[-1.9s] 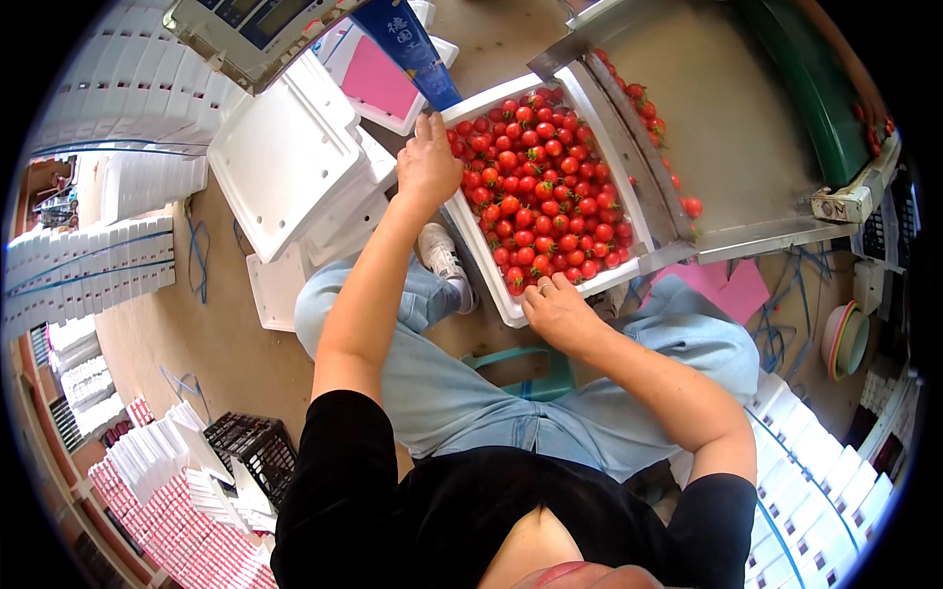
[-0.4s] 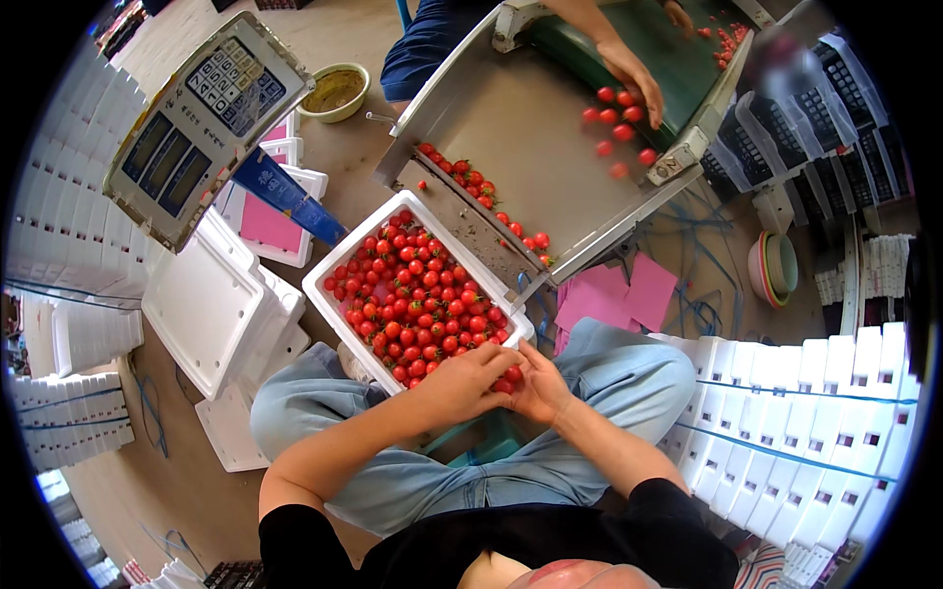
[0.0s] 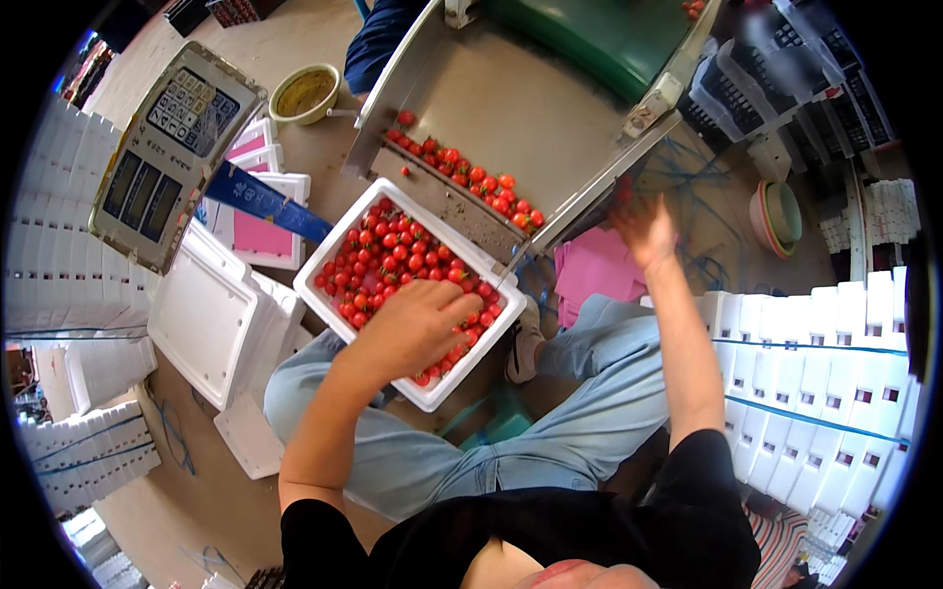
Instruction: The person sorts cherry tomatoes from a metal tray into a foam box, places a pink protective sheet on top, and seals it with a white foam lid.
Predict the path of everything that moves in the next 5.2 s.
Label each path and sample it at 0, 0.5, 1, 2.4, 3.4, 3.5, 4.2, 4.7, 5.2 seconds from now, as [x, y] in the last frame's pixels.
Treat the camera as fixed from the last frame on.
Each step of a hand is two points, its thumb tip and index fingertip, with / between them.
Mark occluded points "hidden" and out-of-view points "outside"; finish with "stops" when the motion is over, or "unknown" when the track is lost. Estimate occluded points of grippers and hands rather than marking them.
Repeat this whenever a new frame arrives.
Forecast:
left hand: [463, 337]/[477, 302] [340, 306]/[332, 275] [343, 301]/[335, 267] [325, 335]/[324, 312] [319, 211]/[323, 203] [329, 207]/[333, 201] [375, 206]/[379, 203] [350, 193]/[355, 186] [358, 259]/[355, 248]
right hand: [647, 197]/[624, 197] [525, 228]/[524, 233] [516, 220]/[512, 224] [372, 297]/[367, 269] [464, 412]/[453, 405] [467, 409]/[455, 402] [479, 377]/[480, 377] [473, 383]/[469, 374] [453, 381]/[448, 375]

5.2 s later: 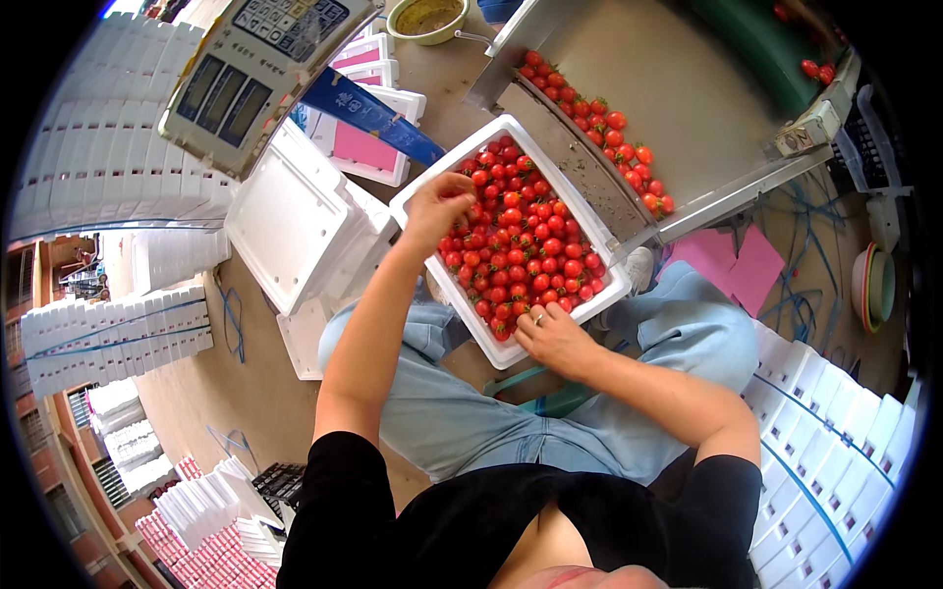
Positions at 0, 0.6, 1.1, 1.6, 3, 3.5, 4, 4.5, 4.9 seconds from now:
bunch of cherry tomatoes: [604, 130] [604, 130] [613, 137] [621, 144] hidden hidden hidden hidden hidden
bunch of cherry tomatoes: hidden hidden hidden hidden hidden hidden [625, 161] [617, 161] [652, 176]
left hand: [468, 194]/[467, 182] [552, 71]/[540, 60] [602, 87]/[557, 62] [634, 92]/[595, 75] [514, 222]/[500, 198] [553, 291]/[550, 269] [493, 200]/[495, 185] [612, 113]/[589, 102] [646, 129]/[628, 112]
right hand: [533, 346]/[531, 338] [640, 189]/[636, 168] [637, 184]/[646, 129] [644, 100]/[635, 93] [539, 142]/[530, 139] [566, 132]/[554, 127] [668, 191]/[676, 152] [641, 179]/[633, 137] [656, 149]/[638, 128]

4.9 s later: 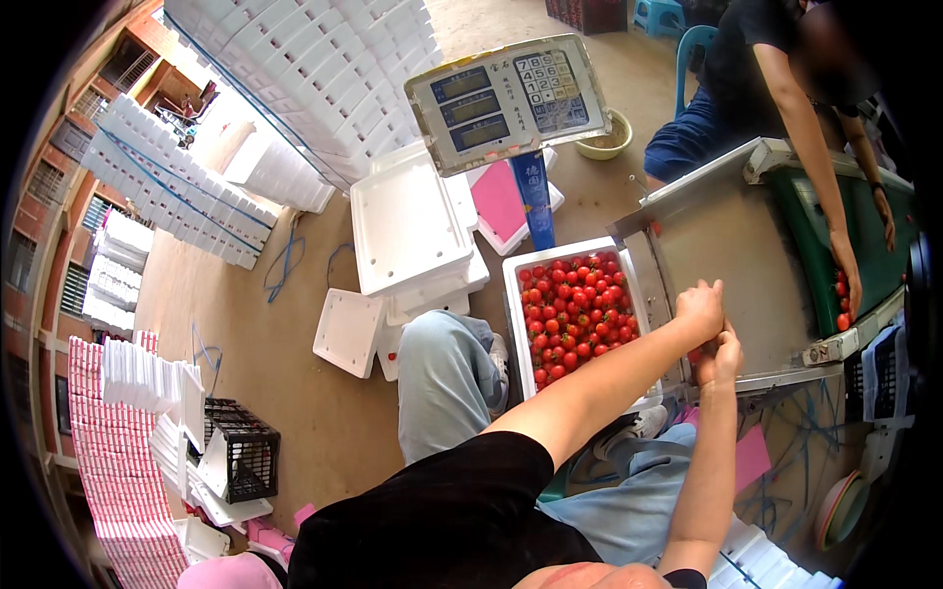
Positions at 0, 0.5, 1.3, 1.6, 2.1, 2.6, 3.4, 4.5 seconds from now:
pink protective sheet: [690, 418] [690, 418] [690, 418] [690, 418] [703, 436] [717, 454] [670, 453] [556, 338]
left hand: [717, 310]/[711, 292] [735, 282]/[728, 268] [576, 373]/[586, 341] [590, 389]/[606, 349] [591, 392]/[603, 355] [575, 343]/[578, 322] [564, 395]/[574, 373] [510, 364]/[501, 334]
right hand: [717, 329]/[712, 307] [759, 296]/[754, 288] [690, 442]/[688, 443] [697, 441]/[706, 444] [705, 468]/[712, 474] [740, 484]/[736, 490] [774, 503]/[781, 475] [607, 351]/[645, 332]

